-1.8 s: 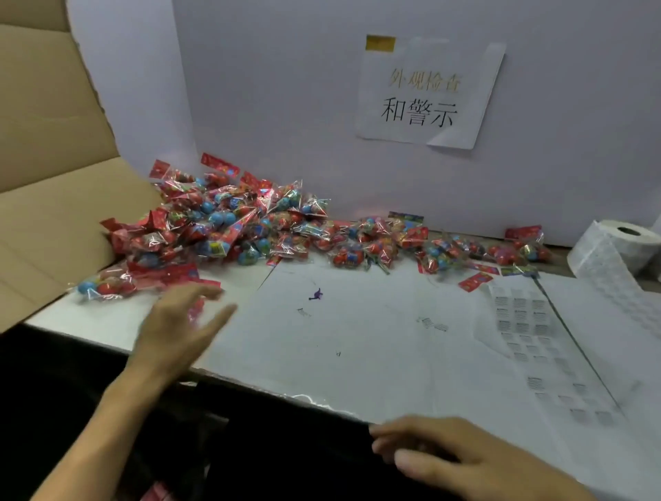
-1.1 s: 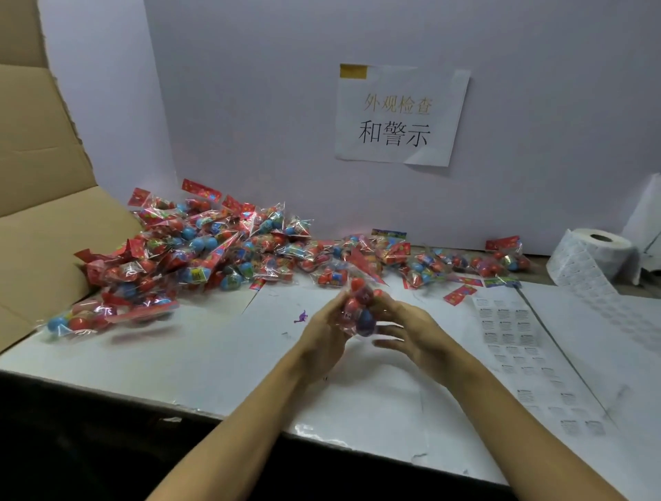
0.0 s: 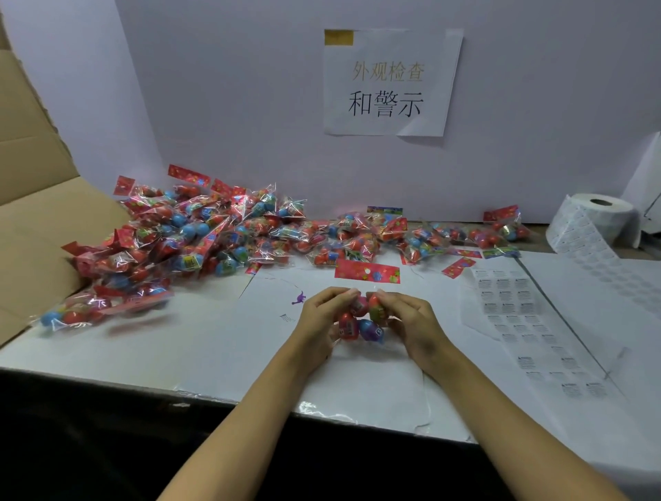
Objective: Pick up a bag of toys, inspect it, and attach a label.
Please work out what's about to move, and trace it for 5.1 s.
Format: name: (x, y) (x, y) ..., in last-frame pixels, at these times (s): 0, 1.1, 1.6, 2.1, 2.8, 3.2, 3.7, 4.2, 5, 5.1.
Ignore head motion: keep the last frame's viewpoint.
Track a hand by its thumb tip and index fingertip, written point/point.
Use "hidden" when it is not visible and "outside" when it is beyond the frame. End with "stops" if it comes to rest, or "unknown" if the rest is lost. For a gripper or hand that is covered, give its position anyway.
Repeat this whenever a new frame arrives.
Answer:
bag of toy eggs with red header: (362, 310) (356, 282) (363, 287) (373, 282) (363, 284) (367, 278) (367, 274) (364, 270) (362, 276) (361, 276)
left hand: (359, 292)/(363, 297) (341, 287)/(340, 280) (354, 287)/(358, 279) (353, 291)/(342, 271) (352, 283)/(356, 278) (374, 307)/(359, 271) (363, 299)/(361, 279) (349, 287)/(359, 276) (360, 308)/(350, 262) (354, 299)/(332, 258)
right hand: (376, 293)/(365, 299) (376, 297)/(375, 285) (385, 308)/(373, 298) (380, 303)/(370, 296) (373, 294)/(365, 289) (377, 290)/(367, 306) (373, 291)/(373, 317) (393, 273)/(369, 305) (365, 305)/(371, 283) (371, 301)/(373, 285)

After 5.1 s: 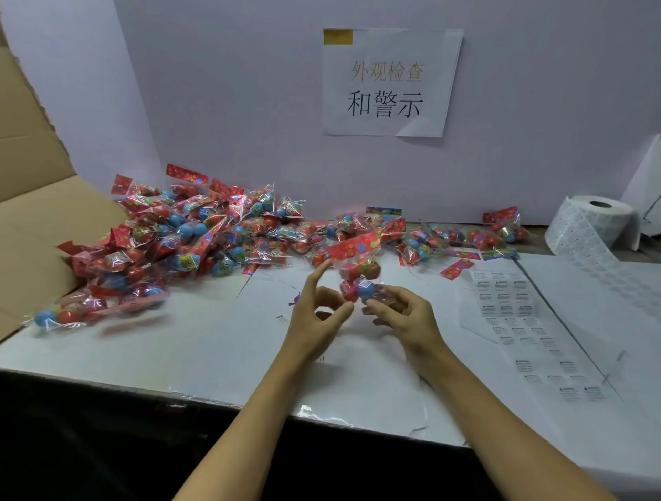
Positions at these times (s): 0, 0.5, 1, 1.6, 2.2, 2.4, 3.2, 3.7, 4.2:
bag of toy eggs with red header: (358, 278) (359, 279) (361, 271) (367, 277) (360, 318) (360, 325) (347, 301) (344, 311) (344, 311)
strip of white labels: (524, 331) (524, 331) (524, 331) (524, 331) (524, 331) (524, 331) (524, 331) (475, 338) (457, 338)
left hand: (351, 301)/(329, 260) (359, 306)/(350, 293) (346, 297)/(352, 290) (350, 305)/(354, 295) (360, 307)/(359, 308) (357, 308)/(358, 314) (399, 350)/(395, 328) (471, 360)/(445, 366) (438, 334)/(432, 303)
right hand: (368, 304)/(370, 287) (361, 300)/(368, 314) (374, 292)/(371, 307) (412, 272)/(379, 292) (368, 302)/(366, 305) (366, 303)/(366, 314) (494, 307)/(498, 295) (465, 333)/(480, 320) (490, 330)/(480, 329)

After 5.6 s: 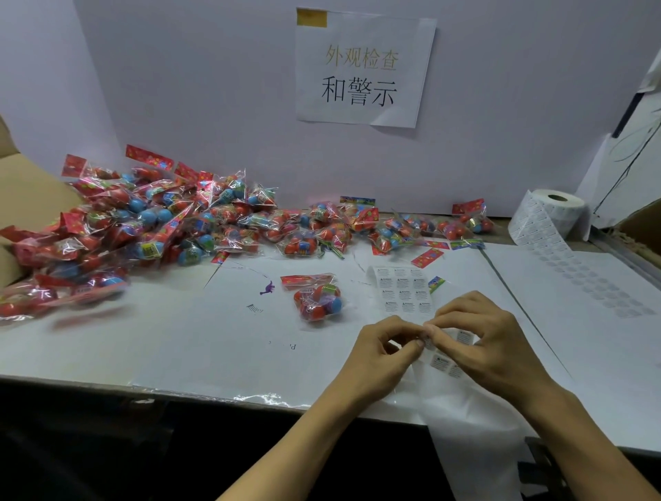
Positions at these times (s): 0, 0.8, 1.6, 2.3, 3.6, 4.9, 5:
bag of toy eggs with red header: (315, 299) (315, 299) (315, 299) (320, 290) (324, 275) stops
strip of white labels: (429, 341) (423, 317) stops
left hand: (415, 337)/(426, 331) (390, 301)/(409, 313) (374, 292)/(396, 298) (317, 281)/(300, 251) (337, 298)/(327, 259) (331, 287)/(327, 263) (331, 287)/(328, 262)
right hand: (426, 333)/(425, 332) (425, 308)/(436, 293) (423, 295)/(427, 294) (343, 272)/(390, 240) (350, 277)/(357, 280) (343, 288)/(349, 297) (343, 287)/(349, 296)

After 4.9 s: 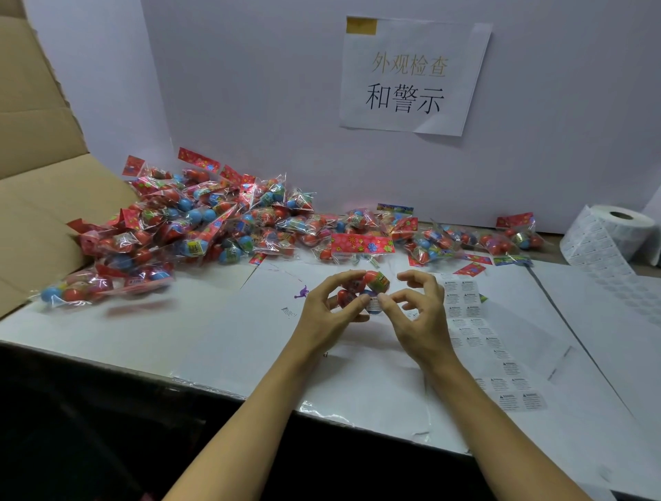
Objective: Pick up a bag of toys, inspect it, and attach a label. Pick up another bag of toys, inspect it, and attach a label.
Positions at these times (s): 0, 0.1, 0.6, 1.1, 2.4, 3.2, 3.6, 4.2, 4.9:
bag of toy eggs with red header: (360, 284) (360, 284) (359, 282) (353, 276) (443, 324) hidden hidden hidden hidden
bag of toy eggs with green-blue header: (370, 245) (370, 245) (370, 245) (370, 245) (370, 245) (370, 245) (370, 245) (368, 247) (347, 275)
left hand: (367, 296)/(364, 271) (367, 297)/(365, 271) (371, 298)/(363, 267) (365, 298)/(354, 262) unknown
right hand: (379, 298)/(384, 309) (379, 298)/(385, 307) (396, 290)/(395, 286) (378, 292)/(400, 263) (464, 322)/(466, 318) (653, 349)/(645, 355) (383, 319)/(384, 314) (381, 264)/(374, 263) (360, 271)/(356, 282)

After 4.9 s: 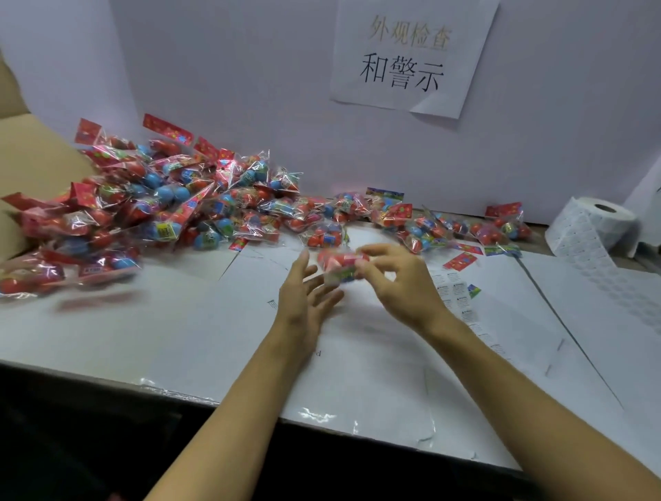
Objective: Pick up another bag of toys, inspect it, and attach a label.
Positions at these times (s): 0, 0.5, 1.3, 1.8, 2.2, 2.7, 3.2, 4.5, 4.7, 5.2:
strip of white labels: (475, 325) (515, 345) (553, 354) stops
bag of toy eggs with green-blue header: (342, 265) (348, 292) (359, 281) (360, 286) (381, 303) (366, 299) (371, 319) (375, 306) (368, 289) (374, 275)
left hand: (310, 253)/(327, 267) (346, 275)/(346, 266) (342, 273)/(332, 267) (328, 251)/(336, 265) (370, 275)/(369, 288) (372, 287)/(369, 283) (373, 291)/(370, 301) (366, 287)/(372, 296) (354, 275)/(360, 280) (364, 285)/(363, 276)
right hand: (358, 262)/(353, 274) (421, 310)/(421, 304) (387, 296)/(384, 291) (386, 288)/(385, 279) (401, 277)/(414, 259) (382, 279)/(373, 285) (378, 288)/(373, 299) (393, 278)/(378, 286) (385, 288)/(378, 279) (386, 289)/(390, 269)

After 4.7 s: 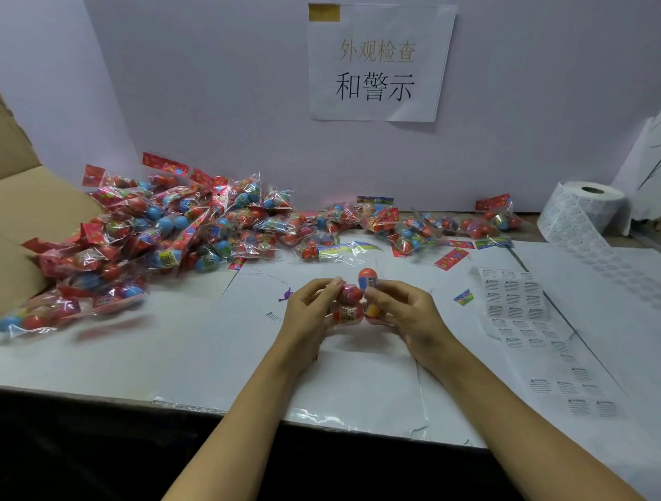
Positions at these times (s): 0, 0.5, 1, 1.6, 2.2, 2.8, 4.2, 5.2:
bag of toy eggs with green-blue header: (354, 292) (359, 279) (361, 278) (360, 284) (354, 289) (360, 273) (342, 272) (361, 264)
left hand: (342, 281)/(348, 285) (351, 289)/(351, 281) (358, 291)/(353, 279) (349, 283)/(338, 263) (351, 281)/(348, 277) (357, 301)/(359, 296) (353, 308)/(352, 298) (350, 295)/(334, 273)
right hand: (368, 289)/(364, 282) (371, 290)/(376, 271) (373, 290)/(395, 275) (371, 292)/(367, 288) (369, 289)/(362, 290) (357, 298)/(357, 301) (353, 303)/(355, 288) (366, 286)/(357, 303)

